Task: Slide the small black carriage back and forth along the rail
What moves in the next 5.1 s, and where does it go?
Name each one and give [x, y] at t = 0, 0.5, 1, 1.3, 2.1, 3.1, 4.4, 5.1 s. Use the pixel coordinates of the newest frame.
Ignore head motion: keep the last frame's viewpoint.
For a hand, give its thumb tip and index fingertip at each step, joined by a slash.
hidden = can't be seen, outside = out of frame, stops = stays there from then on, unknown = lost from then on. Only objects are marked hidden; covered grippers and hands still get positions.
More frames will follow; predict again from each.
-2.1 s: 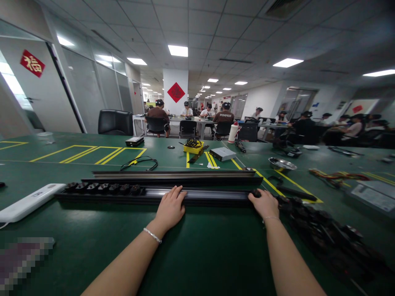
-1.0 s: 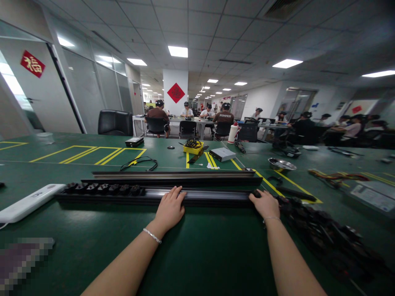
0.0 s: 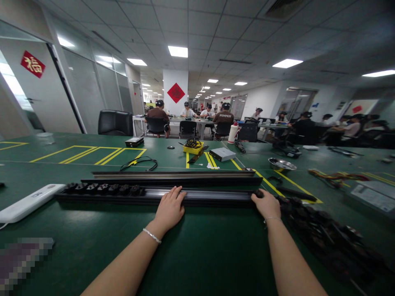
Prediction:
small black carriage: [259, 194] [261, 194] [263, 194] [263, 194] [264, 194] [268, 194] [281, 199] hidden
right hand: [253, 194]/[258, 191] [255, 194]/[260, 191] [258, 194]/[261, 191] [258, 195]/[261, 191] [260, 195]/[263, 191] [265, 195]/[267, 189] [281, 200]/[281, 193] [226, 193]/[226, 185]

